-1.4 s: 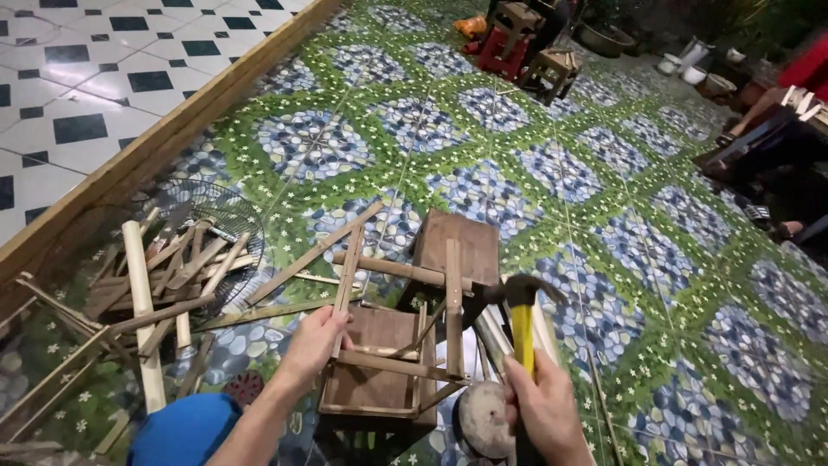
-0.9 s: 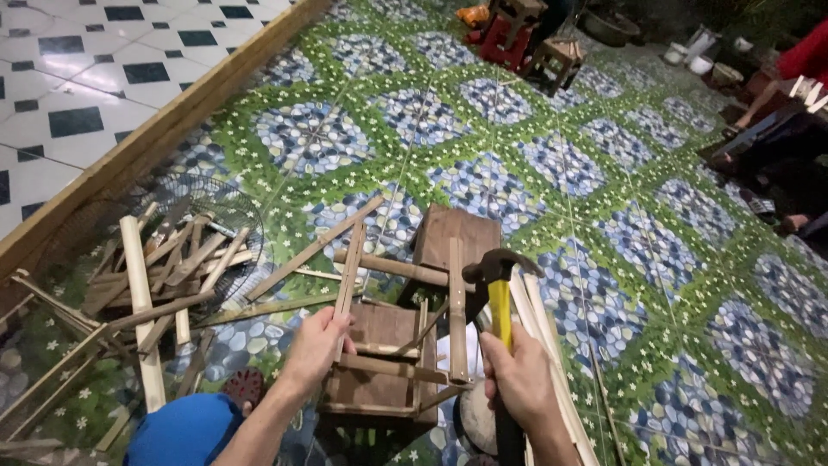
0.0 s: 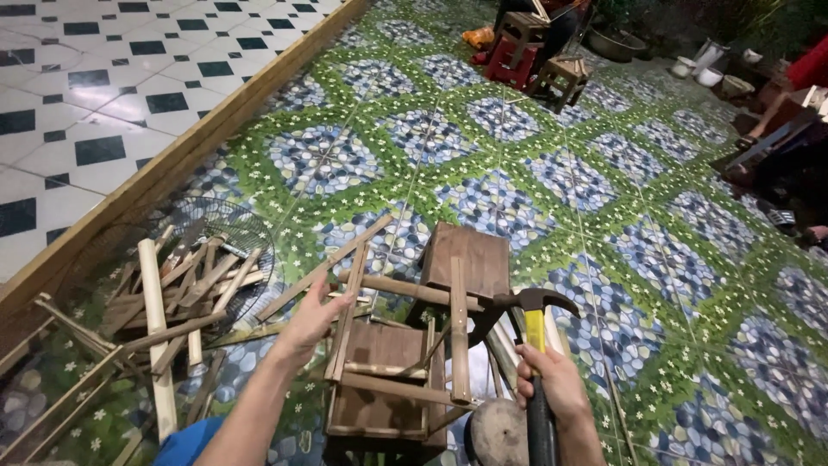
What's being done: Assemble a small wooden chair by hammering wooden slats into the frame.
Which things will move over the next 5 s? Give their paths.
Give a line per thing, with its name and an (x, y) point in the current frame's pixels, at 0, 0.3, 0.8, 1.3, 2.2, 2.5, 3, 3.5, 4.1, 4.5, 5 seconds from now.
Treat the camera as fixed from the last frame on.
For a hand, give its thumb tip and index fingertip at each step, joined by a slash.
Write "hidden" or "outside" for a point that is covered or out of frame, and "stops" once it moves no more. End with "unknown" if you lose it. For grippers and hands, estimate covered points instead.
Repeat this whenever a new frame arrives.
yellow-handled claw hammer: (536, 352) (531, 348) (507, 352) (503, 359) (421, 309) (401, 305) (387, 323) (391, 326) (545, 405) (457, 421) (367, 435)
left hand: (356, 292)/(325, 271) (362, 301)/(339, 274) (362, 301)/(343, 272) (365, 303)/(344, 271) (372, 305)/(367, 296) (373, 306)/(370, 289) (373, 333)/(357, 295) (371, 332)/(362, 297) (362, 297)/(342, 288) (340, 388)/(351, 374) (330, 363)/(337, 375)
right hand: (526, 347)/(516, 351) (522, 344)/(512, 348) (494, 372)/(493, 379) (489, 381)/(498, 395) (409, 328)/(415, 341) (389, 319)/(393, 327) (378, 346)/(387, 358) (382, 347)/(389, 354) (530, 408)/(532, 434) (444, 451)/(438, 436) outside/(354, 452)

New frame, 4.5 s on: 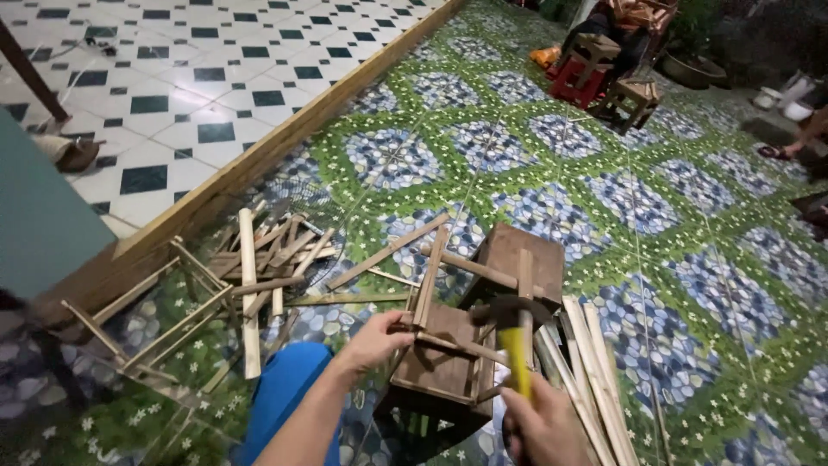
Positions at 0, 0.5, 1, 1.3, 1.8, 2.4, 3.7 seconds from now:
yellow-handled claw hammer: (516, 369) (446, 360) (452, 354) (459, 354) (443, 361) (556, 411) (544, 436)
left hand: (415, 333)/(423, 326) (407, 314)/(411, 325) (406, 317)/(416, 320) (413, 333)/(417, 330) (410, 336)/(418, 331) (417, 325)/(421, 331) (405, 308)/(412, 321)
right hand: (504, 390)/(497, 382) (435, 381)/(433, 372) (442, 373)/(444, 380) (445, 374)/(448, 385) (431, 380)/(436, 390) (541, 430)/(533, 428) (528, 425)/(531, 441)

